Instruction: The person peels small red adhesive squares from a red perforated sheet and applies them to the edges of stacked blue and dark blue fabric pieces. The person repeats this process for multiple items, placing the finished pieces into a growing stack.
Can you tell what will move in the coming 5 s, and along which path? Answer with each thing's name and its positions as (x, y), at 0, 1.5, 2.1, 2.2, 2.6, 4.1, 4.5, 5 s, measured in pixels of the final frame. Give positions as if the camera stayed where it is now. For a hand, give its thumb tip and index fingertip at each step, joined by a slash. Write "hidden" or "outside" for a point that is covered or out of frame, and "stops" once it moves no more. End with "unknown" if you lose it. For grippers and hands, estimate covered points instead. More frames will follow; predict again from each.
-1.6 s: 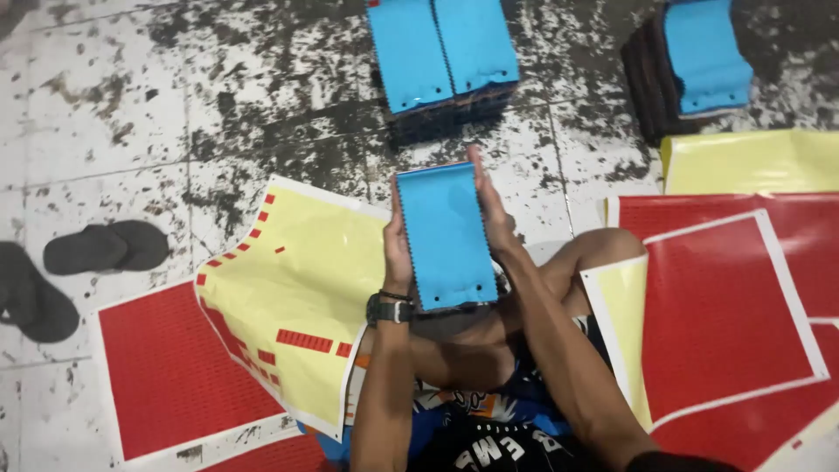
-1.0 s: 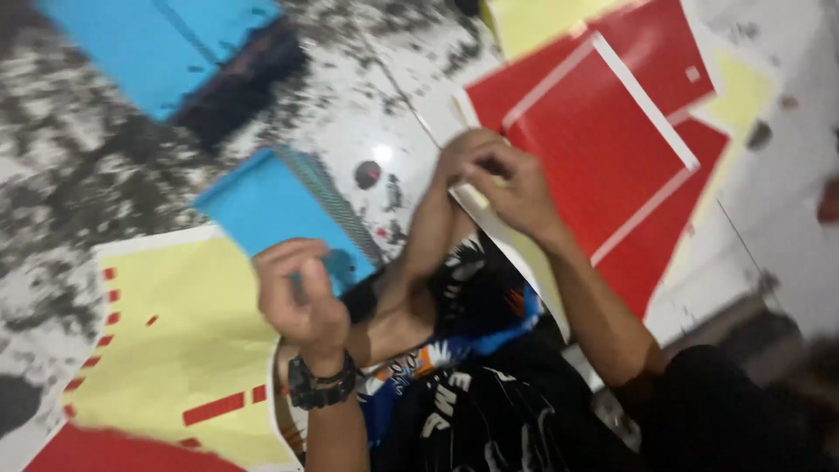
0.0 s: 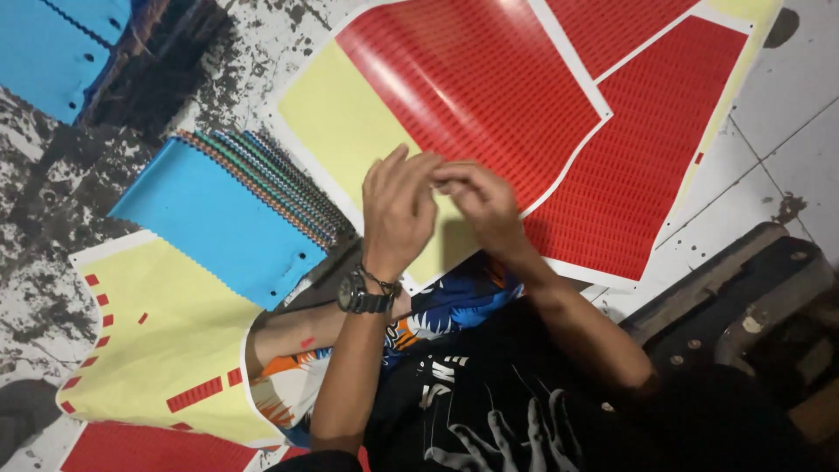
red sticker sheet with yellow backing: (446, 118) (463, 114) (460, 111) (458, 111) (461, 112) (455, 107) stops
small red sticker: hidden (500, 210) (494, 199) (493, 199) hidden (425, 154) stops
small red sticker: hidden hidden hidden hidden (491, 204) (447, 176) (463, 199) (455, 191)
left hand: (425, 186)/(440, 160) (504, 235)/(499, 201) (490, 220)/(491, 186) (489, 216)/(488, 180) (489, 212)/(451, 161) (472, 216)/(428, 165) (465, 206)/(424, 166) (449, 196)/(421, 167)
right hand: (449, 187)/(434, 175) (511, 216)/(520, 213) (489, 215)/(503, 205) (492, 215)/(502, 209) (495, 221)/(500, 202) (485, 209)/(492, 198) (490, 207)/(499, 185) (466, 206)/(470, 203)

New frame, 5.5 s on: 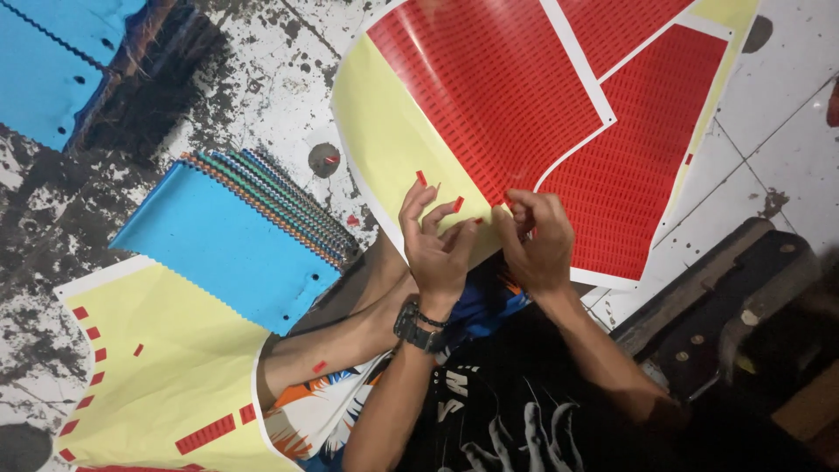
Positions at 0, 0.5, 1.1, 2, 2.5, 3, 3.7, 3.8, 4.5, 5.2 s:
stack of blue fabric swatches: (232, 241) (232, 241) (232, 241) (232, 241) (232, 241) (232, 241) (232, 241) (251, 257) stops
small red sticker: (421, 178) (410, 165) (395, 145) (352, 155) (327, 162) (131, 308) hidden hidden hidden hidden
small red sticker: (458, 203) (439, 189) (412, 168) hidden hidden hidden hidden hidden hidden hidden
small red sticker: hidden hidden hidden hidden hidden hidden (145, 254) (141, 255) (142, 235) hidden
left hand: (475, 223)/(434, 191) (481, 199)/(459, 156) (444, 197)/(405, 161) (478, 196)/(431, 138) (377, 192)/(327, 178) (157, 347)/(200, 322) (154, 294)/(150, 281) (165, 275)/(155, 264) (177, 261)/(159, 252) (175, 271)/(136, 246)
right hand: (497, 209)/(511, 190) (492, 206)/(504, 196) (486, 238)/(494, 233) (486, 199)/(498, 196) (429, 268)/(447, 259) (266, 283)/(246, 272) (163, 252)/(168, 248) (151, 248)/(157, 244) (157, 231)/(157, 225) (175, 192)/(137, 186)

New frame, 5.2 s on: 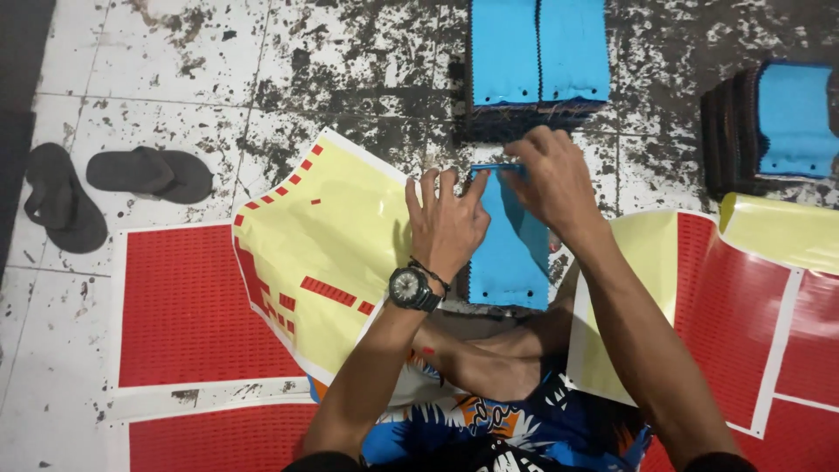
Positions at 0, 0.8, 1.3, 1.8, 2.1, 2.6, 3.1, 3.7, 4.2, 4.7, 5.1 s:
small red sticker: hidden hidden hidden hidden hidden hidden (480, 194) (481, 172) hidden hidden hidden
small red sticker: hidden (476, 191) (489, 173) (484, 171) hidden hidden hidden hidden hidden hidden hidden
left hand: (473, 204)/(481, 174) (457, 202)/(471, 162) (475, 195)/(474, 186) (477, 196)/(477, 185) (474, 201)/(479, 179) (450, 192)/(458, 164) (457, 192)/(475, 163) (476, 191)/(475, 186) (474, 192)/(480, 174) (446, 178)/(455, 158) (450, 183)/(461, 159)
right hand: (514, 172)/(510, 152) (502, 207)/(498, 197) (501, 179)/(495, 178) (499, 174)/(493, 170) (492, 176)/(501, 174) (508, 167)/(507, 172) (499, 203)/(493, 195) (491, 176)/(487, 176) (490, 179)/(503, 179) (504, 162)/(503, 168) (493, 205)/(487, 196)

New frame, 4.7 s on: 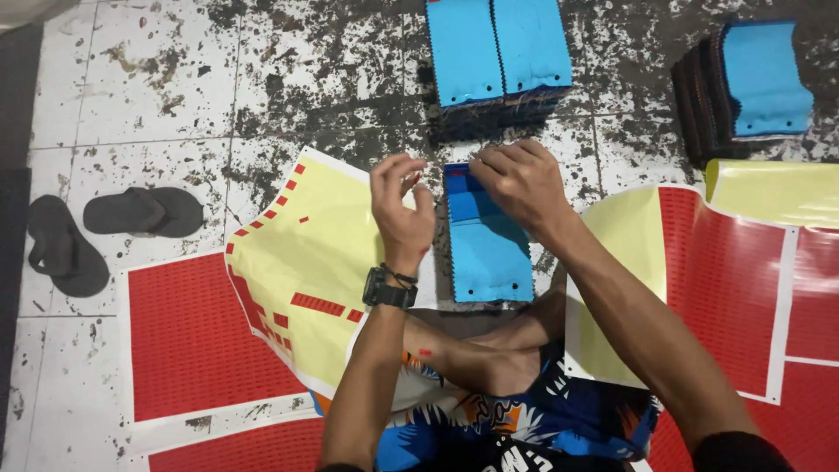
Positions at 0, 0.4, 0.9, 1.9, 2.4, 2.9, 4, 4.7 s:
small red sticker: hidden (449, 195) (457, 178) hidden hidden hidden hidden hidden
small red sticker: hidden (407, 249) (414, 247) (425, 243) (431, 236) (441, 232) hidden (427, 232)
left hand: (419, 184)/(424, 163) (422, 188)/(430, 164) (452, 189)/(451, 186) (435, 177)/(435, 159) (439, 155)/(451, 136) (446, 151)/(458, 136) (448, 198)/(453, 183) (431, 160)/(436, 151)
right hand: (474, 161)/(474, 167) (466, 205)/(460, 196) (468, 178)/(464, 179) (481, 170)/(487, 178) (467, 209)/(461, 202) (465, 217)/(461, 214) (472, 183)/(483, 181) (486, 212)/(491, 210)

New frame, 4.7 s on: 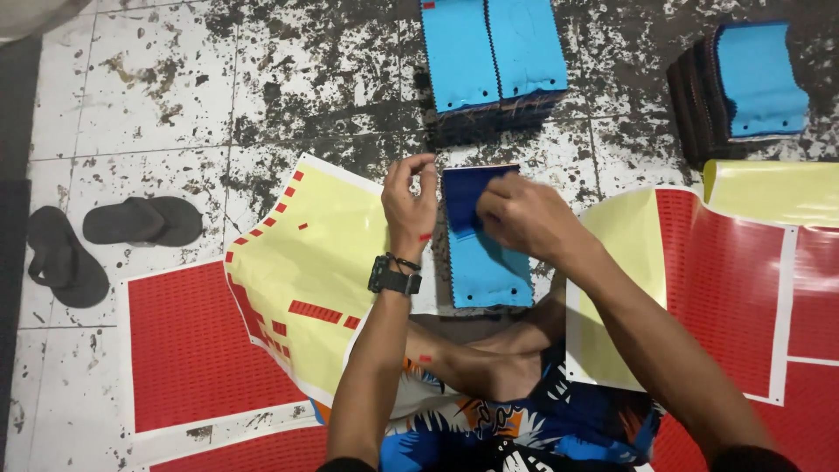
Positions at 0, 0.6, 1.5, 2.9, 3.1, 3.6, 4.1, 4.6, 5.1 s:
small red sticker: (425, 237) (469, 213) (459, 180) hidden hidden hidden hidden hidden hidden
left hand: (428, 166)/(433, 157) (444, 142)/(444, 135) (451, 199)/(450, 191) (441, 182)/(467, 185) (441, 182)/(469, 182) (447, 187)/(468, 187) (462, 206)/(471, 189) (461, 198)/(468, 178) (671, 338)/(692, 333)
right hand: (483, 217)/(488, 215) (475, 218)/(469, 214) (469, 182)/(472, 186) (504, 231)/(491, 200) (503, 229)/(483, 189) (507, 278)/(497, 261) (487, 331)/(496, 314) (522, 318)/(515, 305) (695, 354)/(697, 340)

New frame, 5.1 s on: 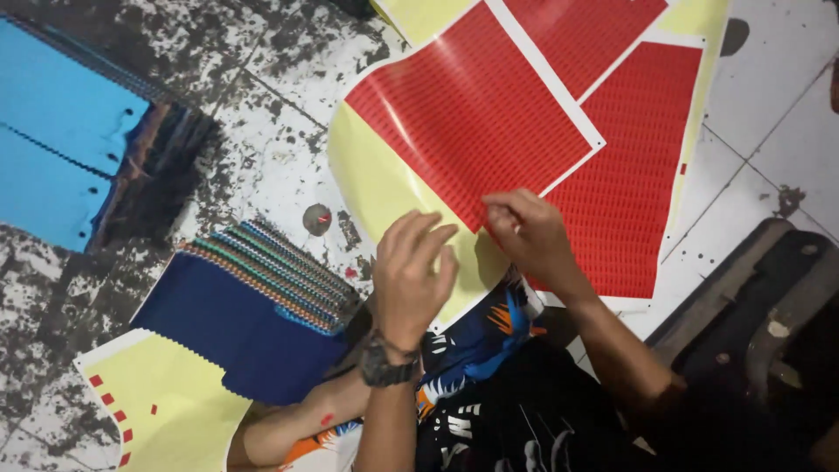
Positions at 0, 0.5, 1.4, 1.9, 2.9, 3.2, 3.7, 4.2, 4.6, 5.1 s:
small red sticker: hidden (473, 222) hidden hidden (391, 190) (391, 183) (391, 190) (368, 185) (350, 181) hidden
small red sticker: hidden hidden hidden hidden (450, 225) (442, 215) (427, 197) hidden hidden hidden
left hand: (447, 245)/(456, 228) (468, 253)/(470, 222) (459, 241)/(466, 217) (459, 224)/(428, 202) (447, 230)/(388, 199) (454, 237)/(418, 181) (466, 235)/(405, 195) (441, 229)/(396, 174) (389, 219)/(352, 187) (432, 221)/(373, 171)
right hand: (490, 215)/(484, 200) (466, 238)/(479, 222) (462, 229)/(472, 221) (471, 229)/(483, 201) (467, 226)/(474, 203) (452, 227)/(463, 210) (461, 256)/(458, 229) (450, 219)/(461, 203) (426, 280)/(433, 263) (446, 207)/(455, 194)

